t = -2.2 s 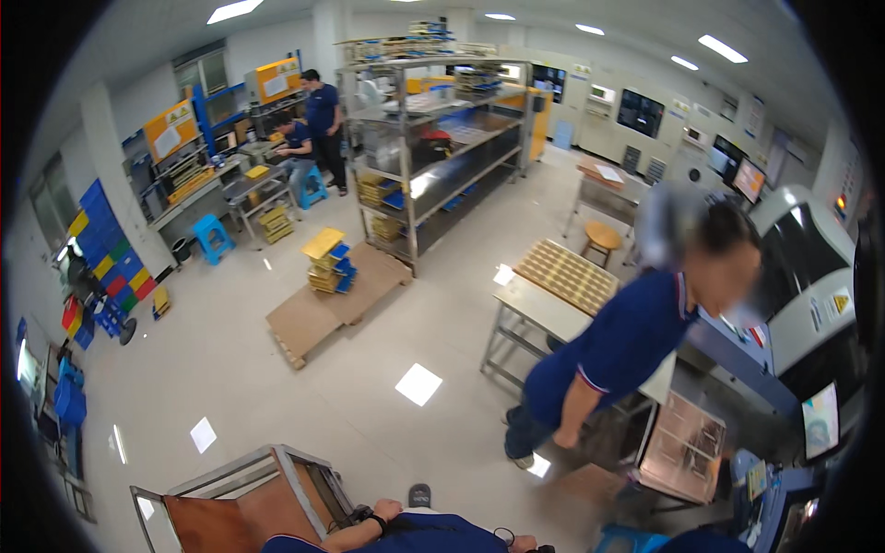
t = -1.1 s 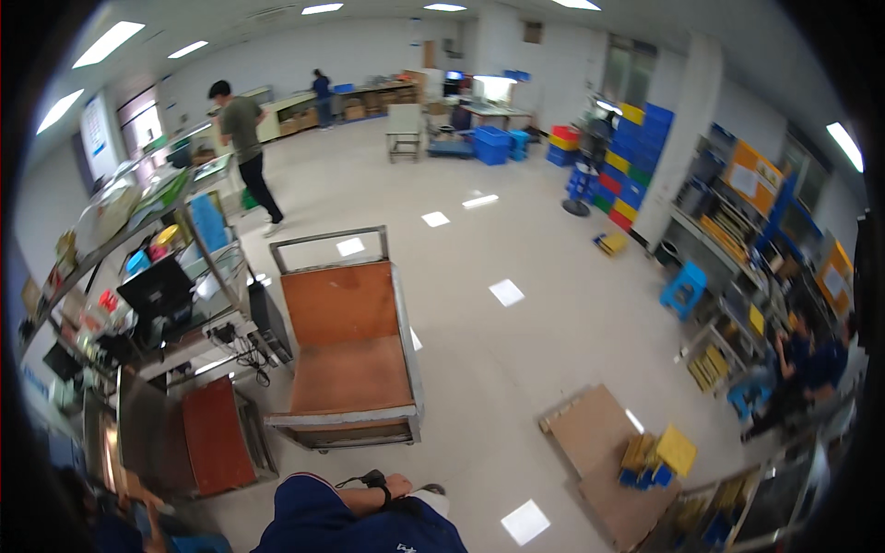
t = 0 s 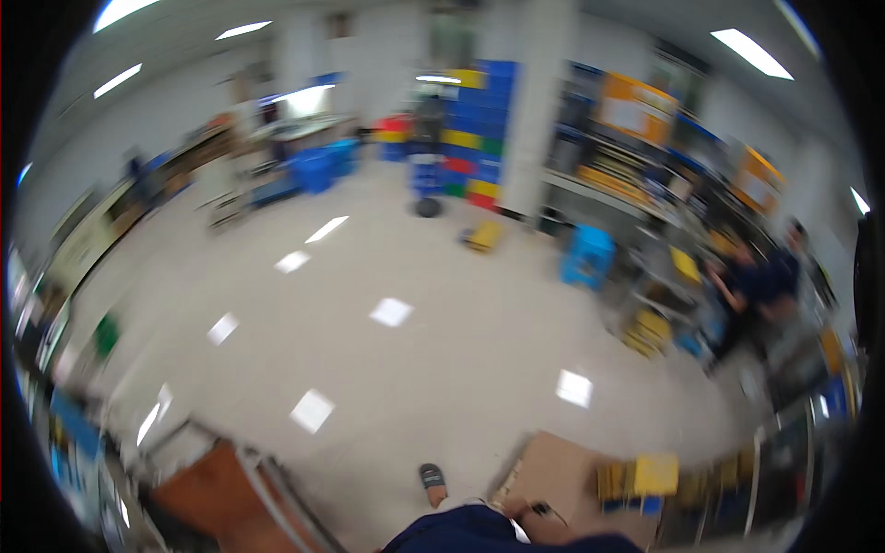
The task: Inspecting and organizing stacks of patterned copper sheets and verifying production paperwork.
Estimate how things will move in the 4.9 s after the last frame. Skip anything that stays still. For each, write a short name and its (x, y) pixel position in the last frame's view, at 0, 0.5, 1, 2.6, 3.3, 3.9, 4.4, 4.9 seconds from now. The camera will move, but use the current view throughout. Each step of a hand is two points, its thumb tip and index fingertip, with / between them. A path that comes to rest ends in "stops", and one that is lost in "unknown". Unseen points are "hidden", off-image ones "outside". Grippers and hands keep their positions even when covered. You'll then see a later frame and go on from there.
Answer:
left hand: (386, 549)/outside (362, 462)/(358, 462) (310, 397)/(309, 389) (181, 299)/(184, 301) (173, 350)/(175, 351) (109, 353)/(112, 355) (117, 378)/(121, 379) (90, 411)/(92, 411)
right hand: (500, 511)/(504, 509) (423, 408)/(427, 414) (423, 387)/(426, 397) (243, 290)/(245, 292) (177, 299)/(180, 302) (152, 311)/(155, 312) (110, 338)/(112, 339) (98, 368)/(100, 370)

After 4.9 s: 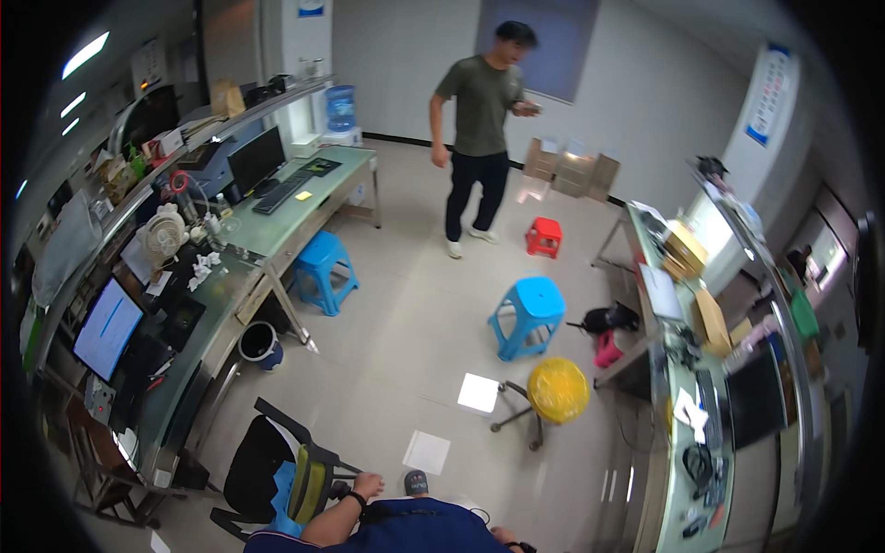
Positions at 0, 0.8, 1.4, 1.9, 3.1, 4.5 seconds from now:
left hand: (375, 480)/(375, 483) (328, 369)/(330, 374) (354, 219)/(355, 222) (386, 204)/(384, 206) (473, 137)/(473, 140) (516, 137)/(515, 139)
right hand: (485, 532)/(487, 530) (431, 292)/(430, 298) (448, 275)/(447, 282) (459, 191)/(458, 194) (527, 160)/(526, 162) (557, 160)/(556, 163)

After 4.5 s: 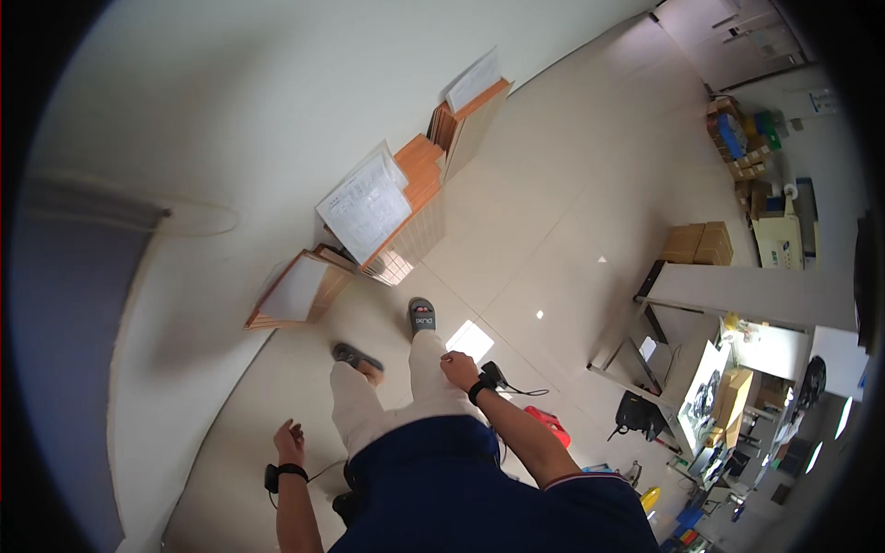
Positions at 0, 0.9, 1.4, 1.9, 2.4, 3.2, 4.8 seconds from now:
production card in plastic sleeve: (295, 290) (294, 296) (291, 302) (310, 330) (337, 329) (356, 326) (334, 321)
left hand: (288, 420)/(290, 418) (269, 332)/(266, 323) (276, 325)/(270, 314) (279, 350)/(280, 346) (311, 349)/(314, 339) (328, 345)/(333, 337) (304, 347)/(306, 335)
right hand: (441, 360)/(441, 358) (412, 289)/(408, 284) stops

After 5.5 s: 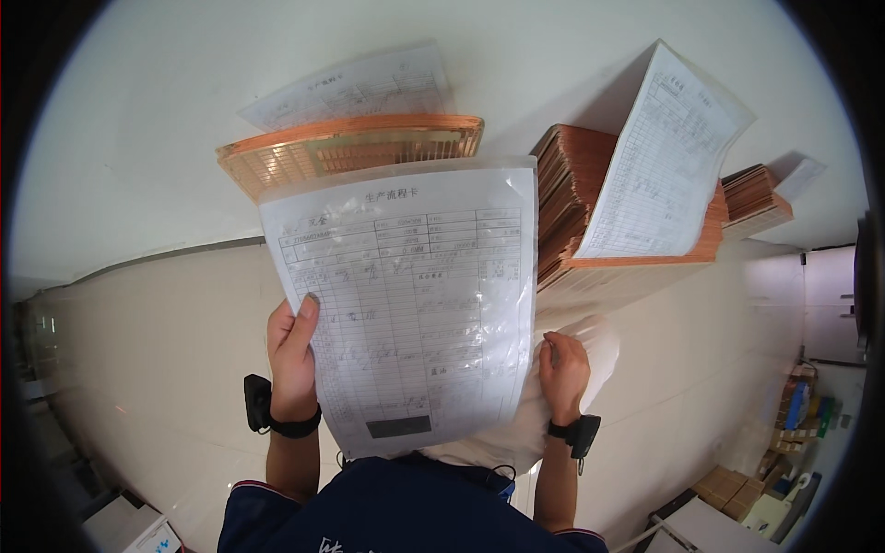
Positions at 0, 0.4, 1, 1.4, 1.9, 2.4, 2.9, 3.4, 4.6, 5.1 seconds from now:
production card in plastic sleeve: (411, 307) (418, 314) (469, 403) (536, 400) (535, 385) (531, 376) (537, 368) (589, 371) (548, 357) (560, 357)
bunch of grid-patterned copper sheets: (353, 152) (353, 152) (353, 152) (349, 178) (359, 169) (302, 172) (226, 167) (281, 164) (360, 230) (375, 230)
left hand: (305, 299)/(331, 282) (317, 303)/(341, 290) (314, 292)/(314, 269) (219, 174)/(209, 164) (217, 171)/(230, 157) (202, 245)/(215, 220) (205, 264)/(229, 243) (267, 320)/(225, 264) (231, 340)/(222, 283) (227, 284)/(225, 245)
right hand: (550, 346)/(550, 338) (547, 343)/(548, 337) (540, 415)/(549, 405) (590, 430)/(600, 420) (572, 425)/(596, 412) (588, 409)/(596, 404) (594, 396)/(594, 397) (595, 404)/(591, 411) (591, 400)/(594, 395) (584, 395)/(588, 390)

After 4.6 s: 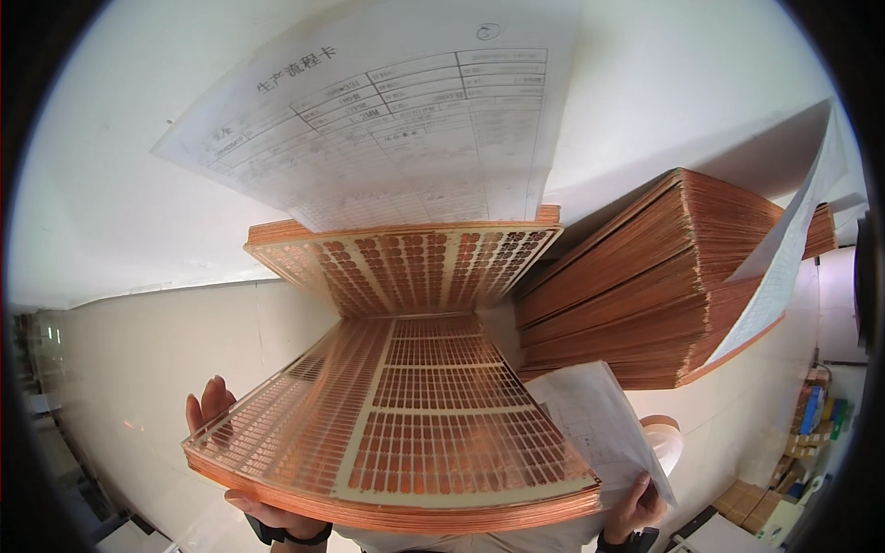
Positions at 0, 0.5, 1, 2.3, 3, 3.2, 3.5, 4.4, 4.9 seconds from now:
production card in plastic sleeve: (602, 429) (619, 433) (622, 414) (603, 424) (593, 424) (592, 421) (595, 410) (604, 409) (626, 545)
bunch of grid-patterned copper sheets: (398, 422) (415, 403) (394, 420) (387, 399) (395, 354) (390, 348) (393, 326) (365, 391) (368, 247)
left hand: (219, 507)/(193, 397) (194, 425)/(184, 350) (204, 435)/(200, 362) (222, 385)/(199, 329) (218, 338)/(195, 300) (214, 327)/(193, 294) (212, 312)/(195, 279) (216, 376)/(196, 329) (236, 342)/(223, 312)
right hand: (647, 477)/(650, 469) (643, 475)/(646, 468) (644, 465)/(644, 463) (646, 452)/(649, 445) (644, 442)/(646, 436) (644, 440)/(645, 433) (649, 437)/(651, 426) (652, 447)/(655, 435) (760, 526)/(779, 488)

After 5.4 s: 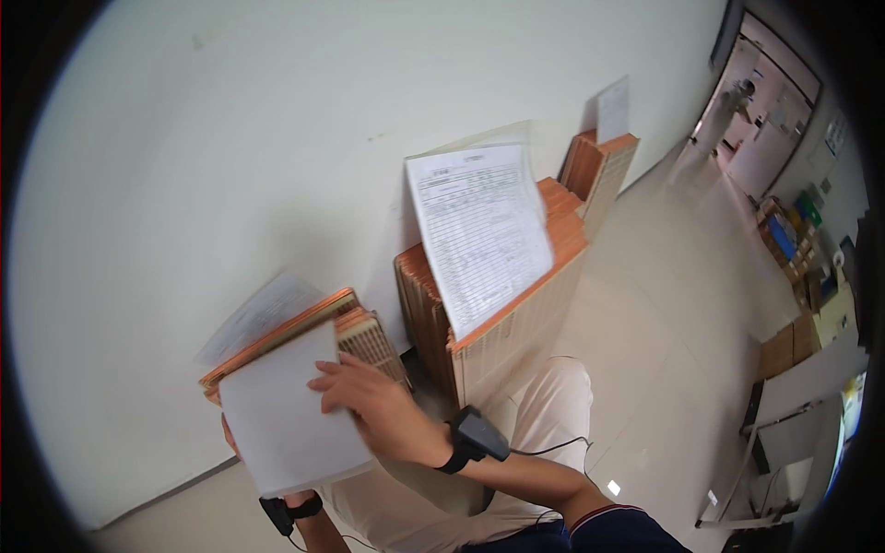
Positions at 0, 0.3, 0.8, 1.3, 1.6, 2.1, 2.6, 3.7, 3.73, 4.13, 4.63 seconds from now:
production card in plastic sleeve: (290, 412) (299, 360) stops
bunch of grid-patterned copper sheets: (315, 351) (338, 352) stops
left hand: (229, 438)/(233, 412) (280, 456)/(295, 441) (361, 433)/(372, 427) (464, 345)/(420, 314) (454, 338)/(432, 323) (450, 332)/(428, 339) (442, 336)/(422, 330) (451, 342)/(416, 324) stops
right hand: (347, 410)/(335, 405) (411, 463)/(392, 451) (531, 412)/(527, 404) (534, 411)/(531, 406) (536, 407)/(533, 400) (532, 403)/(531, 396) stops

